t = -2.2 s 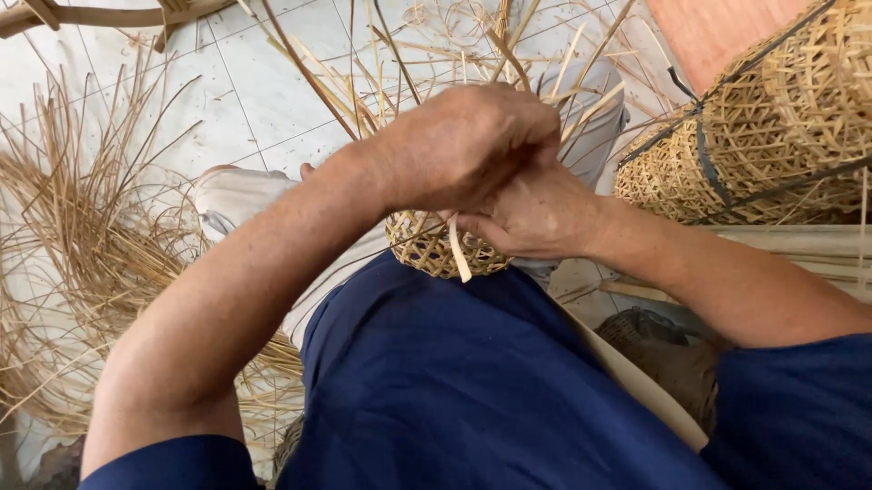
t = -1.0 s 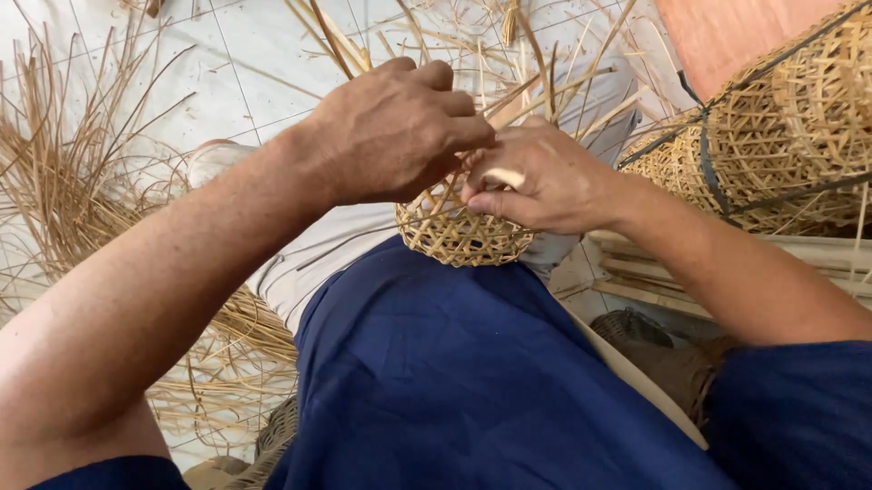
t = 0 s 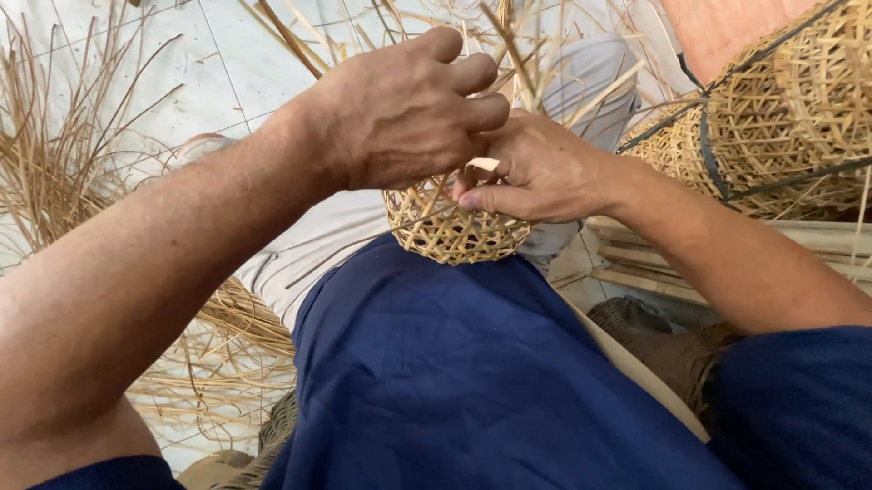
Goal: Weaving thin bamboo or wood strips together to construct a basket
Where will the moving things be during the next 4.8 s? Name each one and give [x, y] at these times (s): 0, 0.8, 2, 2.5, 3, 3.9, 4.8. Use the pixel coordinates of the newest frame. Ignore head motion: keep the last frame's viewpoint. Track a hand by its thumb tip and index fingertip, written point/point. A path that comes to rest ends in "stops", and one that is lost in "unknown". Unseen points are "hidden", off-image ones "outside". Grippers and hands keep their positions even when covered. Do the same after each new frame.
small unfinished woven bamboo basket: [456, 201] [457, 198] [462, 189] [463, 193] [469, 196] [485, 198] [477, 198]
left hand: [471, 166]/[434, 141] [432, 154]/[396, 148] [330, 219]/[324, 219] [350, 178]/[356, 203] [448, 192]/[435, 186] [472, 194]/[462, 191] [481, 187]/[463, 199]
right hand: [455, 198]/[467, 198] [459, 204]/[471, 207] [467, 196]/[465, 200] [463, 199]/[478, 212] [473, 200]/[464, 205] [485, 191]/[473, 198] [479, 181]/[475, 178]

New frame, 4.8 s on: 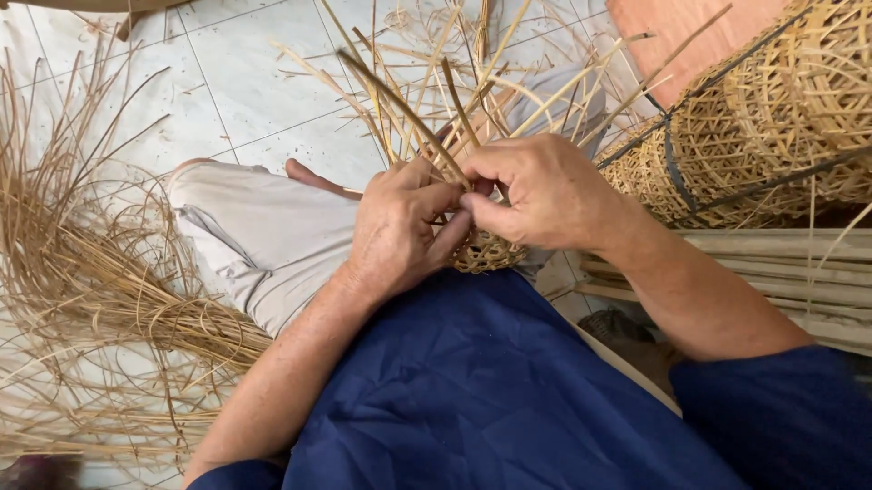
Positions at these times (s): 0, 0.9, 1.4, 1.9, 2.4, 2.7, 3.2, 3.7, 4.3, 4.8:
left hand: [473, 202]/[456, 214] [475, 213]/[465, 213] [476, 214]/[466, 214] [473, 211]/[465, 210] [474, 213]/[464, 213] [471, 211]/[453, 218] [467, 211]/[458, 213] [471, 215]/[462, 215] [458, 195]/[454, 195] [482, 201]/[471, 204]
right hand: [471, 196]/[467, 194] [471, 187]/[454, 173] [463, 176]/[446, 153] [466, 179]/[448, 149] [453, 174]/[436, 174] [454, 191]/[444, 196] [479, 176]/[474, 186] [479, 173]/[478, 186] [506, 236]/[522, 177] [488, 202]/[472, 191]

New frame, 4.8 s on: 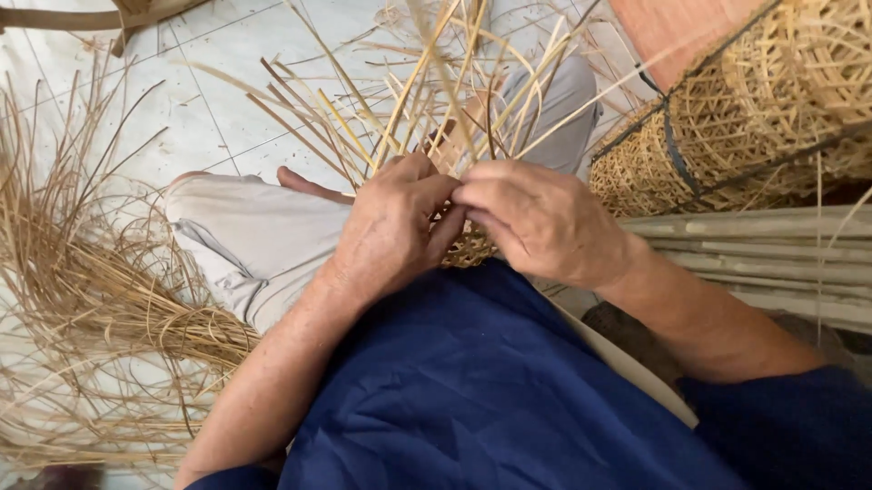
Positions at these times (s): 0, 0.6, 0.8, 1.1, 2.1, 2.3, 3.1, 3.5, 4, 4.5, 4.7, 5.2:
small unfinished woven bamboo basket: [454, 210] [582, 256] [624, 292] [647, 312] [462, 222] [437, 226] [442, 222] stops
left hand: [465, 201]/[455, 205] [616, 263]/[615, 250] [663, 303]/[659, 293] [684, 326]/[672, 318] [475, 232]/[475, 217] [441, 226]/[433, 216] [416, 226]/[390, 223] [419, 257]/[408, 241] [440, 198]/[433, 205] [424, 225]/[418, 221] [428, 229]/[420, 224] [371, 211]/[342, 242]
right hand: [467, 204]/[449, 194] [640, 258]/[624, 246] [695, 304]/[679, 293] [708, 323]/[722, 329] [502, 225]/[491, 222] [487, 214]/[464, 215] [449, 219]/[455, 213] [451, 217]/[457, 208] [454, 219]/[464, 213] [449, 222]/[456, 217] [448, 224]/[458, 217] [460, 222]/[480, 216]

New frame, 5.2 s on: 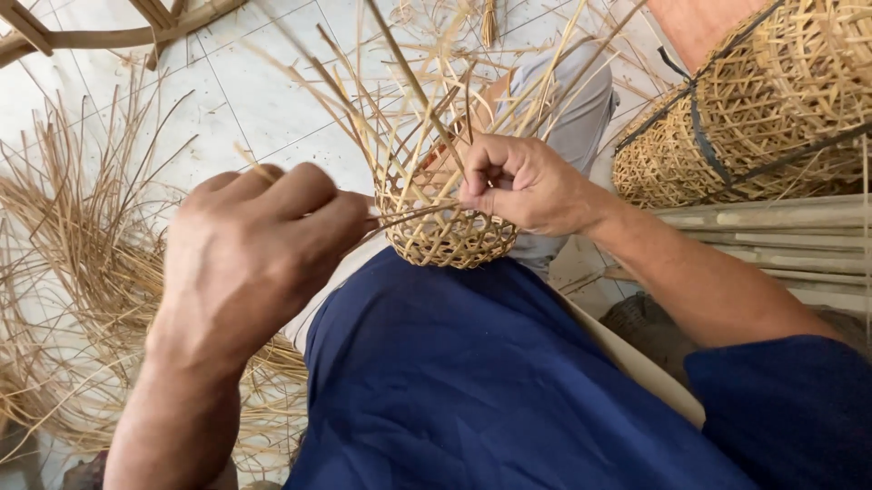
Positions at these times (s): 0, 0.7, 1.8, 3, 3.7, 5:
small unfinished woven bamboo basket: [447, 201] [434, 211] [436, 215] [435, 216] [449, 211] [449, 206]
left hand: [368, 190]/[339, 221] [360, 133]/[353, 182] [424, 185]/[399, 198] [405, 229]/[411, 221] [435, 207]/[438, 202] [434, 233]/[418, 210]
right hand: [463, 202]/[483, 195] [456, 212]/[452, 211] [445, 222]/[451, 224] [441, 217]/[436, 217] [460, 200]/[457, 199] [541, 185]/[541, 148]

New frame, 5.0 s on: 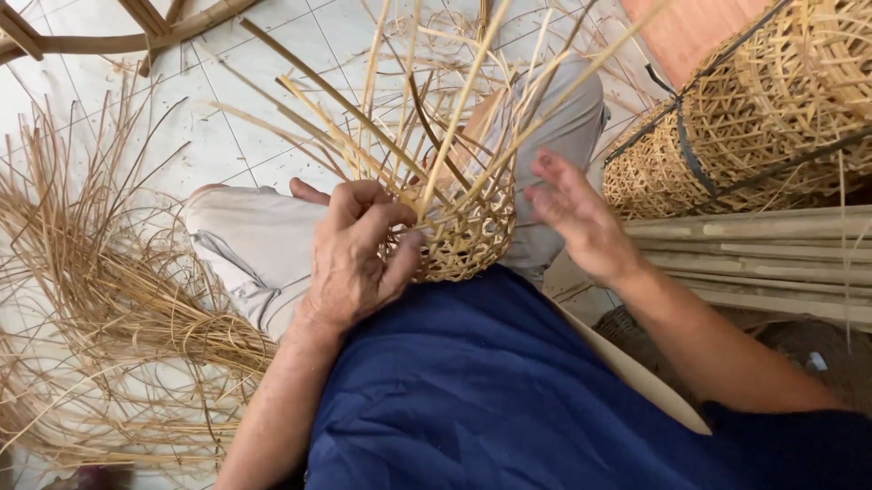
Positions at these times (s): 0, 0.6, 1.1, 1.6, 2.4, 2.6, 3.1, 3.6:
small unfinished woven bamboo basket: [450, 218] [425, 143] [427, 163] [405, 188] [347, 152] [370, 163] stops
left hand: [434, 244]/[419, 222] [418, 238]/[412, 233] [345, 272]/[327, 257] [353, 151]/[334, 120] [305, 167]/[265, 147] [357, 188]/[273, 145] [348, 191]/[273, 140] [343, 186]/[277, 150]
right hand: [538, 198]/[537, 161] [524, 103]/[498, 88] [487, 155]/[469, 157] [461, 166]/[461, 176] [442, 115]/[409, 115] [414, 170]/[407, 113] [412, 159]/[425, 115] [401, 189]/[427, 121]

